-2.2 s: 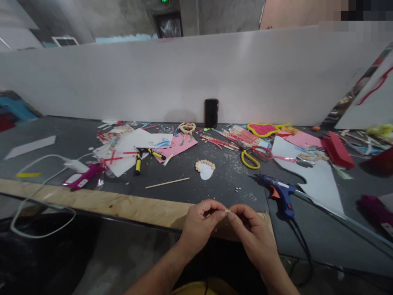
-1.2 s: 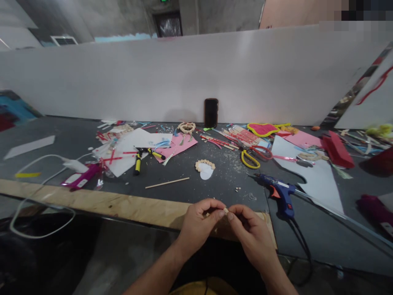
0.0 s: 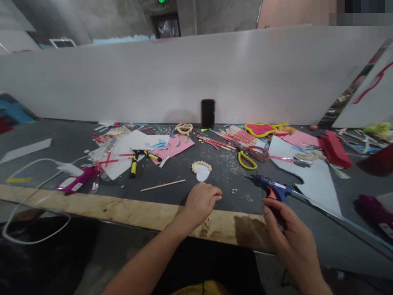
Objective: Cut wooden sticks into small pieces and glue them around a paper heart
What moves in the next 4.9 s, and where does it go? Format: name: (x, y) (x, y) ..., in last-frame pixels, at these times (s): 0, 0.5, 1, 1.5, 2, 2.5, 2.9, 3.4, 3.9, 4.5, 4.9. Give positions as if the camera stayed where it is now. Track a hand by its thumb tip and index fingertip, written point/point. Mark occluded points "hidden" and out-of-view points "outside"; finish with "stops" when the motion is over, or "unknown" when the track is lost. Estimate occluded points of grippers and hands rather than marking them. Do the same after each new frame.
blue hot glue gun: (276, 189) (276, 189) (276, 189) (276, 189) (279, 191) (287, 198) (267, 217) (252, 224) (253, 224) (254, 224) (282, 186)
cluster of glued wooden pieces: (217, 206) (215, 198) stops
left hand: (219, 195)/(222, 196) (215, 194)/(217, 195) (212, 192)/(221, 192) (233, 188)/(233, 191) (228, 185)/(230, 188) (208, 195)/(209, 197) (210, 197)/(209, 199) (209, 198)/(208, 201) (210, 199)/(209, 202) (211, 200)/(209, 203) (207, 200)/(206, 203)
right hand: (264, 210)/(262, 203) (270, 214)/(266, 206) (277, 216)/(272, 207) (308, 210)/(306, 201) (274, 198)/(283, 204) (281, 208)/(279, 209) (260, 231)/(254, 222) (245, 240)/(242, 231) (247, 240)/(243, 228) (246, 243)/(244, 229) (278, 191)/(276, 202)

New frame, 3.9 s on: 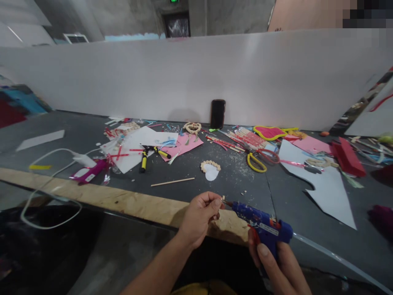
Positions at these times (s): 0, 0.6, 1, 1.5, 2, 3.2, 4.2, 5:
blue hot glue gun: (267, 226) (269, 226) (296, 191) (287, 192) stops
cluster of glued wooden pieces: (223, 197) (223, 197) (223, 197) (223, 197) (222, 198) (231, 213) (231, 214) (238, 201)
small wooden stick piece: (222, 202) (222, 202) (219, 201) (215, 200) (213, 202) hidden hidden hidden
left hand: (224, 198)/(221, 202) (225, 199)/(222, 203) (221, 199)/(218, 203) (216, 199)/(213, 202) (214, 200)/(212, 202) (226, 211)/(228, 214) (226, 211)/(227, 215) (216, 206)/(217, 197)
right hand: (260, 242)/(255, 230) (259, 244)/(256, 231) (291, 196)/(287, 207) (288, 192)/(298, 197) (227, 199)/(224, 198) (233, 217)/(228, 213) (233, 216)/(228, 213) (241, 206)/(236, 203)

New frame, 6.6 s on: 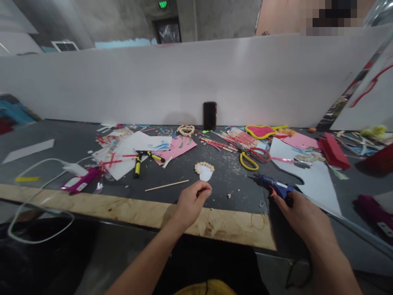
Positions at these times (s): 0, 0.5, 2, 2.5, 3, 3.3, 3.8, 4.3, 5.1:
blue hot glue gun: (280, 189) (292, 196) (255, 218) (257, 217) (279, 186) (273, 187) (276, 190) stops
cluster of glued wooden pieces: (229, 196) (229, 196) (229, 196) (229, 196) (229, 196) (229, 196) (227, 194) (222, 211) (222, 215)
small wooden stick piece: hidden (210, 196) (213, 201) (213, 200) (211, 200) (212, 201) (212, 204) hidden hidden
left hand: (208, 191)/(211, 192) (208, 194)/(210, 193) (213, 200)/(211, 198) (212, 199)/(211, 198) (211, 202)/(210, 201) (211, 204)/(210, 203) (211, 206)/(211, 205) (215, 210)/(219, 214) (218, 214)/(223, 216)
right hand: (274, 194)/(284, 203) (290, 202)/(288, 198) (251, 240)/(245, 232) (254, 235)/(249, 227) (279, 188)/(287, 202) (271, 190)/(274, 186) (229, 196)/(227, 195) (224, 213)/(219, 210) (224, 215)/(218, 212)

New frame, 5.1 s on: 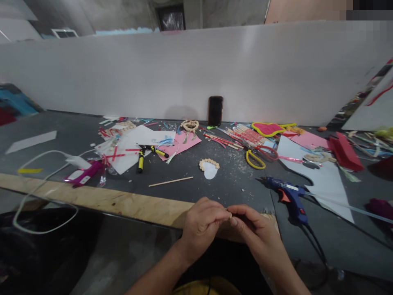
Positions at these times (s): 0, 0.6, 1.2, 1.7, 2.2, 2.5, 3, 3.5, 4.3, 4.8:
blue hot glue gun: (290, 193) (290, 193) (290, 193) (290, 193) (290, 193) (290, 193) (289, 193) (292, 193) (271, 223) (271, 223)
cluster of glued wooden pieces: (231, 216) (232, 218) (233, 220) (233, 220) (232, 196) stops
left hand: (227, 214)/(231, 217) (230, 216)/(231, 220) (232, 218)/(232, 222) (230, 215)/(232, 221) (215, 206)/(219, 208) (216, 205)/(218, 209) (221, 206)/(224, 207) (226, 210)/(227, 209) (225, 201)/(222, 201) (224, 202)/(222, 202)
right hand: (233, 217)/(227, 213) (236, 223)/(229, 214) (236, 224)/(231, 212) (237, 223)/(232, 219) (236, 198)/(233, 195) (237, 200)/(235, 195) (287, 201)/(292, 195) (291, 198)/(296, 202) (272, 235)/(267, 218) (269, 239)/(263, 221)

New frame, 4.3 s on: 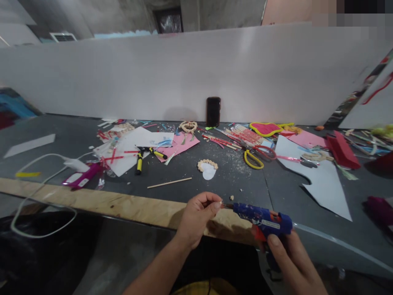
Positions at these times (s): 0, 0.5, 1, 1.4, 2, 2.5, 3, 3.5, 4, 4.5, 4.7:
blue hot glue gun: (268, 222) (268, 222) (267, 222) (268, 222) (288, 200) (280, 188) (281, 192) stops
cluster of glued wooden pieces: (232, 197) (232, 197) (232, 197) (232, 197) (232, 197) (232, 197) (231, 198) (229, 211) (231, 217) stops
left hand: (223, 201)/(220, 201) (222, 203)/(220, 202) (223, 203)/(220, 202) (223, 202)/(220, 202) (222, 202)/(220, 201) (220, 203)/(218, 203) (221, 206)/(219, 207) (223, 210)/(225, 213) (225, 215)/(228, 218) stops
right hand: (270, 234)/(265, 217) (267, 238)/(261, 221) (267, 238)/(261, 221) (267, 238)/(261, 220) (288, 206)/(281, 204) (276, 192)/(272, 191) (238, 197)/(230, 198) (232, 212)/(229, 209) (232, 218)/(228, 216) (233, 222)/(229, 220) (233, 222)/(229, 220)

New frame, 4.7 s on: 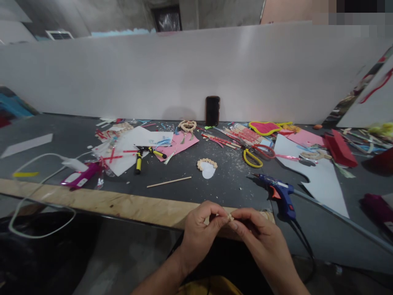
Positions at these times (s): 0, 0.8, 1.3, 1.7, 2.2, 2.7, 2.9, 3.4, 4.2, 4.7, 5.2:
blue hot glue gun: (280, 191) (280, 191) (280, 191) (280, 191) (280, 191) (280, 191) (280, 189) (298, 187) (271, 202) (272, 203) (281, 202)
cluster of glued wooden pieces: (230, 217) (233, 211) (234, 195) (235, 195) (236, 194) (237, 193) hidden hidden hidden hidden hidden
small wooden stick piece: (240, 188) (240, 188) (240, 188) (240, 188) hidden hidden hidden hidden (233, 184) stops
left hand: (226, 215)/(227, 219) (223, 212)/(225, 209) (217, 203)/(222, 199) (226, 198)/(233, 195) (241, 199)/(242, 201) (238, 188)/(237, 191) (242, 187)/(241, 189) (242, 188)/(242, 190) (235, 177)/(232, 184) stops
right hand: (233, 220)/(229, 218) (237, 213)/(233, 210) (237, 199)/(235, 196) (240, 202)/(239, 194) (243, 205)/(244, 193) (283, 200)/(291, 197) (275, 196)/(287, 204) (296, 198)/(294, 197) (263, 214)/(259, 209) (264, 217)/(260, 210) (274, 211)/(271, 207)

